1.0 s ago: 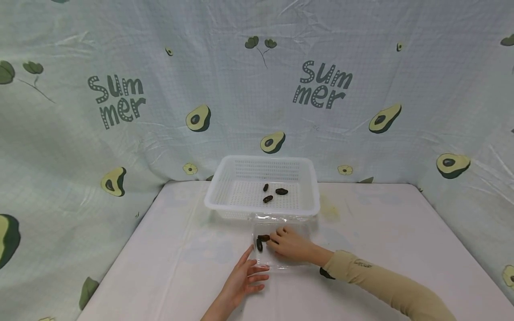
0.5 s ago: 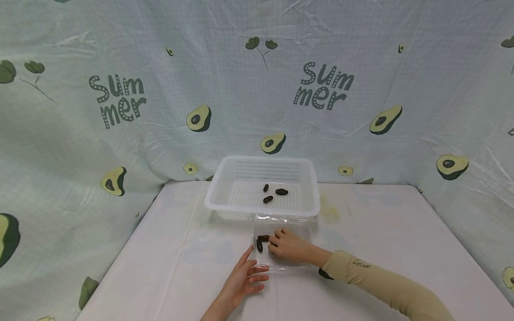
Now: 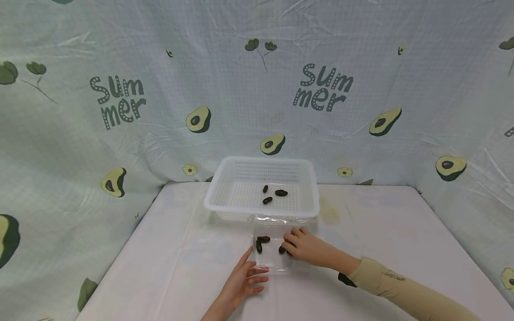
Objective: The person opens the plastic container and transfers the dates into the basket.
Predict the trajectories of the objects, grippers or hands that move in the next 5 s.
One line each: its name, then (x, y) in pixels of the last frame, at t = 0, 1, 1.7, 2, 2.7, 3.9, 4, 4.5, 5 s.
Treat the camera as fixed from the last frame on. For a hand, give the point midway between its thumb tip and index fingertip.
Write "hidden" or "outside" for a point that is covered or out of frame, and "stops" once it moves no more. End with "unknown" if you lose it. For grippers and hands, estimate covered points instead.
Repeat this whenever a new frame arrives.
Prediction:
dark brown date: hidden (342, 190) (301, 169) (294, 168) (280, 165) (282, 198) stops
right hand: (283, 246) (333, 197) (296, 172) (288, 169) (277, 164) (287, 174) (290, 179) (298, 226) (285, 256)

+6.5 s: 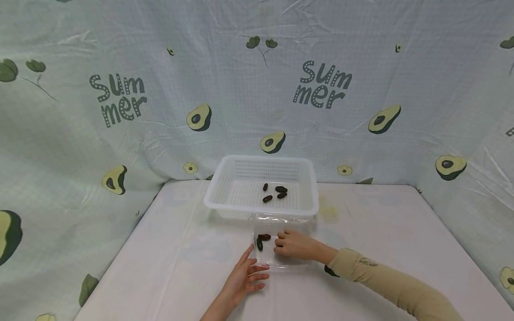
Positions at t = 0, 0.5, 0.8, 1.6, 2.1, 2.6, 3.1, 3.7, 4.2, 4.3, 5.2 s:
dark brown date: hidden hidden hidden (301, 166) (297, 173) (292, 181) (288, 188) stops
right hand: (276, 251) (287, 247) (296, 240) (296, 173) (286, 165) (285, 165) (287, 167) (289, 181) (301, 205) (301, 210) (290, 242)

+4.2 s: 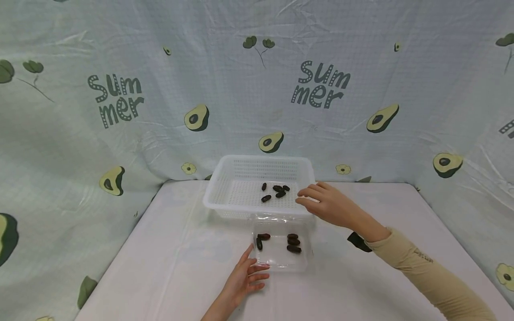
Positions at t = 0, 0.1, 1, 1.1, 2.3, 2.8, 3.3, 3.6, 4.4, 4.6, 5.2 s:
reddish brown date: (292, 236) (292, 236) hidden hidden hidden hidden (312, 240) (331, 224) (312, 168) (303, 162) (290, 155)
right hand: (299, 205) (299, 210) (289, 242) (288, 241) (274, 248) (278, 248) (304, 246) (324, 232) (303, 176) (296, 170) (284, 160)

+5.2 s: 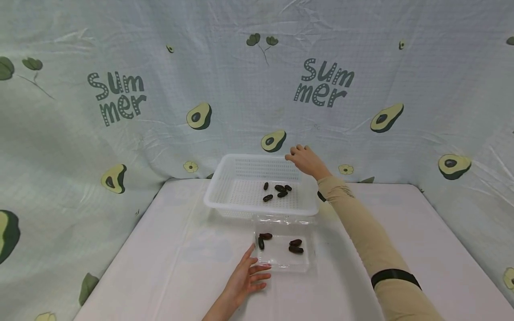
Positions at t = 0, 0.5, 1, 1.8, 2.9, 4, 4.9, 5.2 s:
reddish brown date: (292, 154) (297, 186) stops
dark brown date: (296, 243) (296, 243) (296, 243) (296, 243) (296, 243) (294, 245) (308, 242) (314, 240)
right hand: (286, 159) (288, 162) (296, 171) (310, 219) (294, 242) (291, 241) (295, 245) (310, 242)

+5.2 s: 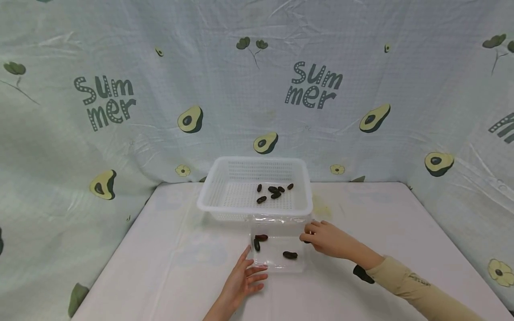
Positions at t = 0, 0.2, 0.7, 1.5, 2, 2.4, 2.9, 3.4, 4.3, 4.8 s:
dark brown date: (308, 240) (319, 232) (326, 199) (292, 167) (287, 161) (287, 167) (292, 194) stops
right hand: (304, 241) (315, 234) (323, 201) (289, 168) (284, 161) (282, 162) (286, 165) (298, 185) (307, 243) (288, 252)

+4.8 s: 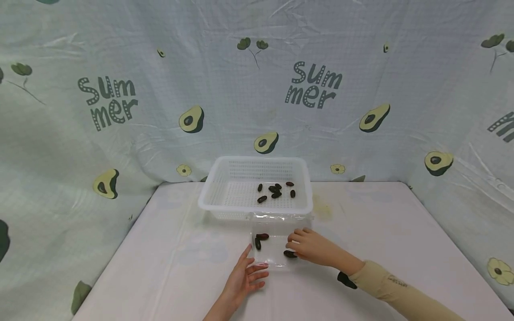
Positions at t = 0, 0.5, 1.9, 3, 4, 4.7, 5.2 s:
long dark brown date: (290, 254) (288, 253) (303, 246) (305, 179) (282, 171) (281, 199) (281, 199)
right hand: (288, 251) (284, 252) (301, 247) (302, 180) (280, 171) (282, 174) (294, 193)

